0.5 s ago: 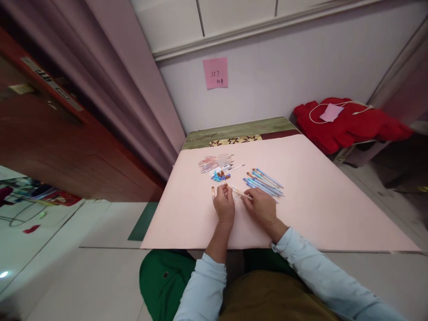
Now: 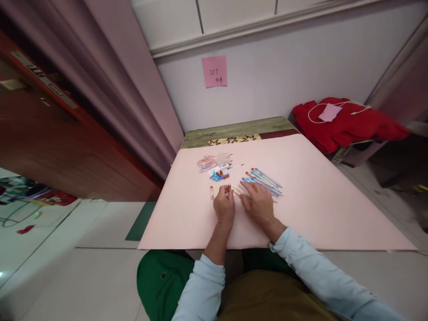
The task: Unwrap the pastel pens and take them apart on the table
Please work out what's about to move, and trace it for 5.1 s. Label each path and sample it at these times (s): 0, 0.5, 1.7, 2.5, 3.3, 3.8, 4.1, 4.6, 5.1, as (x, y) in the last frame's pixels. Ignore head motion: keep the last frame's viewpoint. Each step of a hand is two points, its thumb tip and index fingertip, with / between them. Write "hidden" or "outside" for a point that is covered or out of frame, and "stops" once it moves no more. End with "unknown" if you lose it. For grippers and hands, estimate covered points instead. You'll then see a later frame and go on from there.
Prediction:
peach pen cap: (229, 188) hidden hidden (224, 188) (205, 188) (215, 191) stops
left hand: (231, 190)/(230, 188) (232, 190)/(231, 187) (233, 190)/(226, 183) (227, 189)/(226, 188) (209, 191)/(206, 193) (207, 189)/(209, 193) (216, 186)/(217, 188) (220, 183)/(220, 186) (231, 184)/(230, 186)
right hand: (242, 195)/(241, 183) (240, 194)/(235, 182) (237, 192)/(238, 194) (240, 193)/(238, 191) (238, 194)/(236, 194) (254, 194)/(254, 193) (247, 199)/(252, 200) (262, 192)/(266, 193) (260, 190)/(263, 193)

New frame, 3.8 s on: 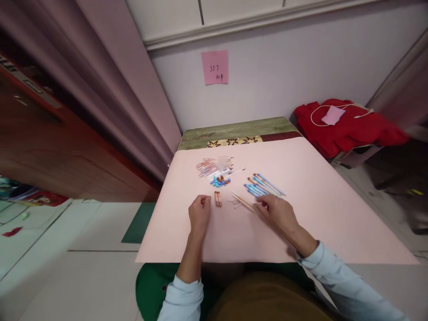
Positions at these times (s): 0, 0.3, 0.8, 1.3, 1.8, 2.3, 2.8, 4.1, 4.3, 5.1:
purple pen barrel: hidden hidden hidden (255, 192) (240, 196) (234, 195) (234, 199) (245, 199) (247, 199) (252, 200)
purple pen cap: hidden hidden hidden (247, 185) (229, 183) (223, 184) (221, 186) (222, 186) (222, 186) (207, 191)
left hand: (209, 197)/(210, 200) (218, 194)/(219, 196) (222, 191)/(222, 193) (234, 194)/(233, 194) (236, 188)/(238, 189) (232, 185)/(233, 189) (230, 186)/(229, 190) (230, 189)/(227, 189) (229, 190)/(227, 189) (211, 193)/(208, 196)
right hand: (257, 203)/(257, 201) (250, 207)/(255, 209) (266, 201)/(270, 201) (264, 199)/(267, 202) (243, 197)/(240, 206) (232, 198)/(235, 208) (235, 196)/(238, 203) (242, 199)/(248, 203) (243, 199)/(249, 202) (250, 198)/(251, 200)

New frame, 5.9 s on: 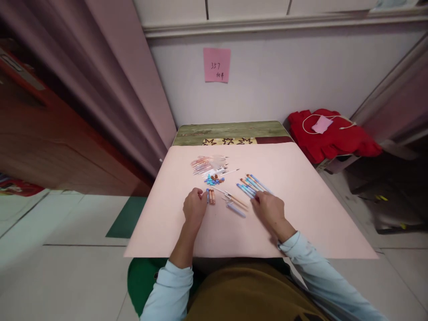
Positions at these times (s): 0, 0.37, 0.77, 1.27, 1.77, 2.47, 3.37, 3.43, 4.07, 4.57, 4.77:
purple pen barrel: (248, 193) (234, 193) (235, 201) (235, 201) (229, 198) (237, 200) (235, 193) (237, 194) (239, 196) (242, 196) (249, 189)
purple pen cap: (239, 185) (226, 182) (219, 185) (217, 185) (214, 184) (216, 187) hidden hidden hidden hidden hidden
left hand: (206, 192)/(203, 194) (223, 189)/(222, 187) (227, 186)/(227, 190) (227, 185)/(222, 181) (225, 185)/(212, 176) (223, 191)/(218, 179) (226, 193)/(225, 193) (226, 193)/(225, 192) (222, 192)/(224, 192) (224, 193)/(228, 193) (225, 193)/(227, 193)
right hand: (255, 198)/(258, 200) (240, 201)/(243, 205) (235, 196)/(231, 208) (234, 194)/(229, 208) (230, 197)/(231, 205) (235, 198)/(233, 194) (237, 192)/(235, 189) (238, 192)/(236, 189) (242, 195)/(239, 192) (239, 196)/(239, 193) (243, 189)/(245, 189)

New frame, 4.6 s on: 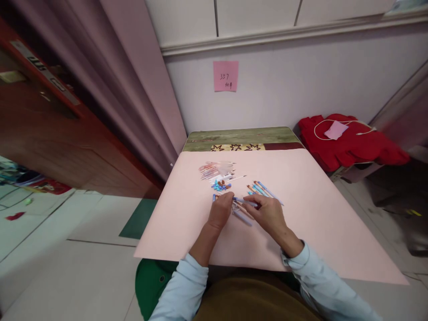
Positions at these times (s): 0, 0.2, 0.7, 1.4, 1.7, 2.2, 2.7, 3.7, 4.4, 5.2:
purple pen barrel: (248, 202) (255, 196) (278, 192) (253, 201) (273, 193) (261, 208) (255, 207) hidden hidden hidden
purple pen cap: hidden hidden hidden hidden (223, 190) (206, 197) (211, 200) stops
white pen refill: hidden (240, 198) (239, 192) (237, 195) (256, 190) (251, 206) hidden hidden hidden hidden
left hand: (230, 199)/(234, 199) (232, 199)/(233, 199) (230, 199)/(232, 198) (232, 200)/(234, 198) (227, 193)/(224, 191) (210, 199)/(206, 200) (208, 201)/(208, 201) (226, 205)/(227, 205) (237, 213)/(236, 213) (235, 206)/(233, 205)
right hand: (245, 203)/(245, 200) (249, 196)/(251, 196) (270, 188)/(270, 190) (241, 195)/(240, 196) (266, 189)/(266, 189) (259, 209)/(257, 206) (253, 206)/(251, 203) (251, 213)/(254, 213) stops

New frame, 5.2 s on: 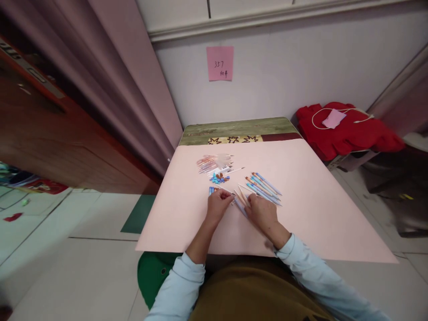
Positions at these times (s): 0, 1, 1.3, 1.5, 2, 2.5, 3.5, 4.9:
peach pen barrel: (245, 199) (253, 202) stops
peach pen barrel: (243, 202) (251, 205) stops
light blue pen barrel: hidden hidden hidden hidden hidden (257, 190) (260, 197) (236, 199)
light blue pen cap: hidden hidden hidden hidden hidden (249, 184) (248, 188) (220, 186)
left hand: (233, 197)/(231, 197) (220, 181)/(216, 190) (223, 187)/(221, 193) (222, 188)/(220, 191) (246, 216)/(246, 205) (244, 210)/(246, 204) (239, 189)/(239, 190) (230, 186)/(218, 178)
right hand: (248, 205)/(252, 203) (257, 209)/(256, 207) (255, 194)/(256, 196) (260, 191)/(261, 194) (259, 209)/(263, 204) (268, 193)/(269, 193) (269, 188)/(271, 192) (234, 200)/(240, 204)

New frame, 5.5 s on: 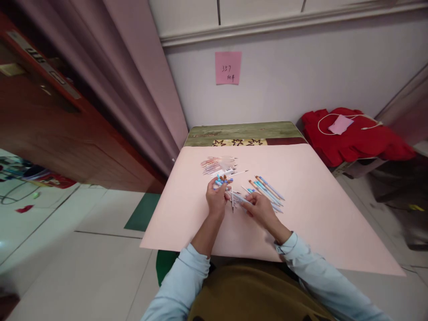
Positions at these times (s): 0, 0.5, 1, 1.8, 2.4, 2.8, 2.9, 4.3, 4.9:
light blue pen barrel: (242, 200) (249, 200) (254, 206) (256, 202) hidden hidden hidden hidden hidden
light blue pen cap: (219, 183) (219, 187) (225, 193) (234, 203) (233, 202) (233, 198) (233, 198) hidden hidden
light blue pen: hidden hidden hidden (256, 196) (256, 196) (255, 199) (255, 198) (244, 215) (238, 204)
left hand: (227, 182)/(218, 178) (227, 190)/(222, 183) (226, 192)/(223, 194) (228, 197)/(224, 193) (238, 213)/(232, 200) (239, 213)/(238, 205) (239, 213)/(238, 204) (243, 207)/(243, 210) (234, 196)/(233, 198)
right hand: (240, 201)/(246, 203) (247, 201)/(251, 202) (252, 206)/(256, 211) (259, 200)/(259, 203) (265, 205)/(264, 201) (261, 209)/(260, 206) (260, 208)/(260, 205) (249, 218)/(245, 225) (240, 209)/(243, 211)

